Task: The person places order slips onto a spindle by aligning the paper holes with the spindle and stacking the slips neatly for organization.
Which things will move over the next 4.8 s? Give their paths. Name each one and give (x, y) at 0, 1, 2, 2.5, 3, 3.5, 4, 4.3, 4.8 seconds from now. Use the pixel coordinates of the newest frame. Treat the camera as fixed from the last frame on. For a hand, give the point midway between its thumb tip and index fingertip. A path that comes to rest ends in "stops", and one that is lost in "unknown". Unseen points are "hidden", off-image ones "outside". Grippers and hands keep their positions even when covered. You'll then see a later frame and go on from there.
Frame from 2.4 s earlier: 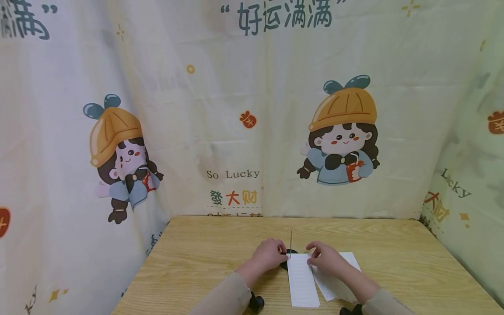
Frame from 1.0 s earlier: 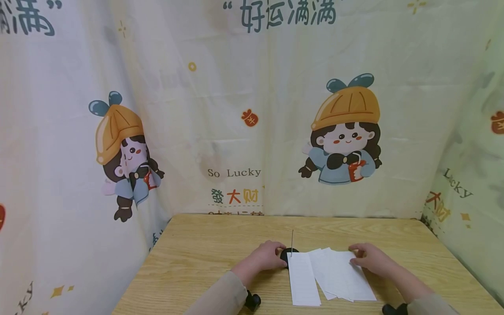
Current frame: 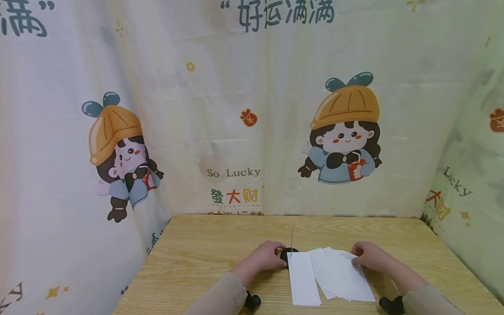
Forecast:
white lined order slip: (354, 276) (355, 273) (355, 265) (343, 262) (326, 257) (312, 252) (308, 252) stops
left hand: (287, 260) (287, 261) (286, 259) (285, 254) (284, 241) (288, 232) (294, 231) stops
right hand: (355, 261) (357, 252) (357, 244) (346, 239) (330, 231) (317, 227) (313, 228) stops

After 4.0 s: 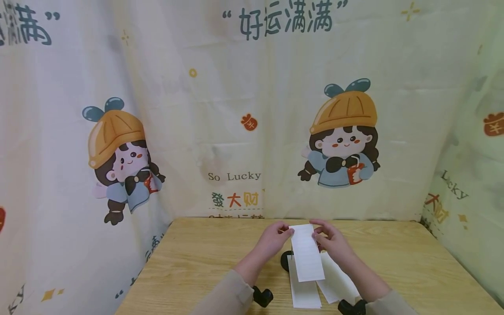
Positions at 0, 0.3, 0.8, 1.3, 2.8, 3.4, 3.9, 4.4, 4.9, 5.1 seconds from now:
right hand: (313, 230) (312, 231) (312, 231) (312, 232) (310, 231) (310, 232) (308, 234) (308, 234) (308, 238) (307, 241)

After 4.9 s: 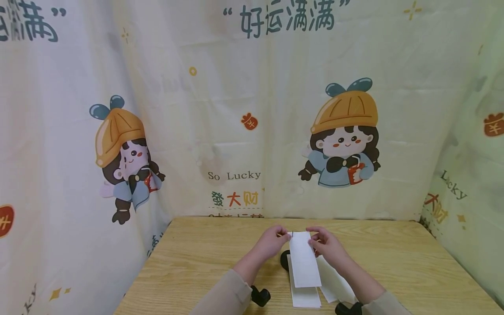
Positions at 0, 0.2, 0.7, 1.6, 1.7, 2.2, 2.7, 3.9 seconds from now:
white lined order slip: (304, 259) (304, 262) (305, 268) (304, 277) (305, 278) (306, 276) (305, 277) (302, 281)
left hand: (291, 240) (290, 242) (290, 249) (289, 259) stops
right hand: (309, 238) (308, 241) (308, 248) (308, 259) (307, 260) (308, 260) (310, 259) (348, 265)

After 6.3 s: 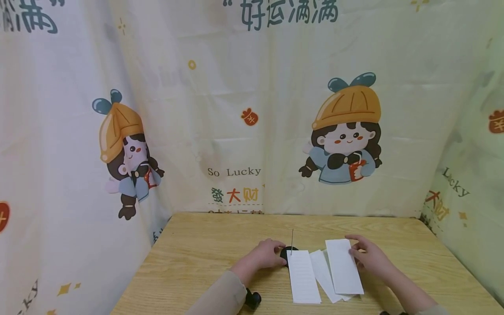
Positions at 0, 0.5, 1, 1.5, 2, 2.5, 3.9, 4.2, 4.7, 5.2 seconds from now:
white lined order slip: (343, 267) (337, 263) (321, 255) (309, 252) (306, 254) stops
left hand: (286, 258) (285, 251) (287, 239) (288, 230) (295, 234) stops
right hand: (350, 247) (342, 243) (326, 233) (315, 231) (312, 232) stops

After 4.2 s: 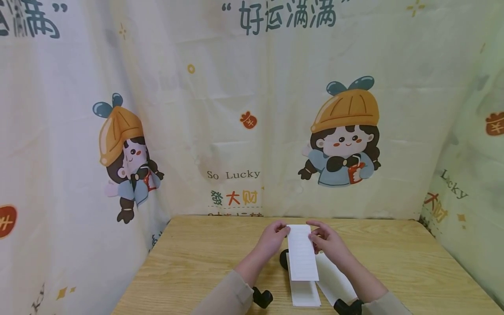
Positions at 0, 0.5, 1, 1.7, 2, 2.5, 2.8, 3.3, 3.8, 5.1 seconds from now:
white lined order slip: (302, 253) (303, 253) (302, 254) (301, 256) (302, 259) (303, 266) (303, 270) (303, 277) stops
left hand: (291, 231) (290, 232) (291, 233) (291, 235) (289, 240) (289, 247) (289, 252) (288, 259) stops
right hand: (309, 232) (308, 232) (307, 234) (306, 237) (307, 239) (306, 246) (306, 250) (306, 258) (306, 260) (323, 261)

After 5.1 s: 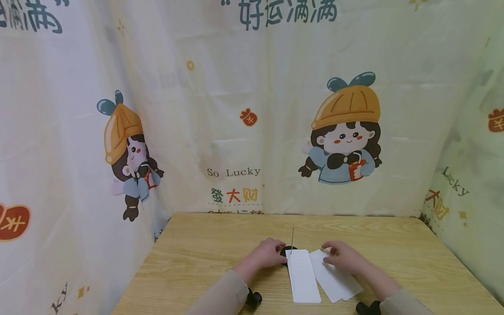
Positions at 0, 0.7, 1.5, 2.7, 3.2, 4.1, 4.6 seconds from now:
white lined order slip: (340, 276) (341, 274) (341, 272) (339, 263) (330, 260) (309, 249) (308, 249)
left hand: (287, 257) (288, 258) (288, 259) (288, 258) (285, 250) (290, 229) (295, 232)
right hand: (324, 258) (330, 260) (335, 262) (340, 244) (332, 240) (317, 228) (315, 230)

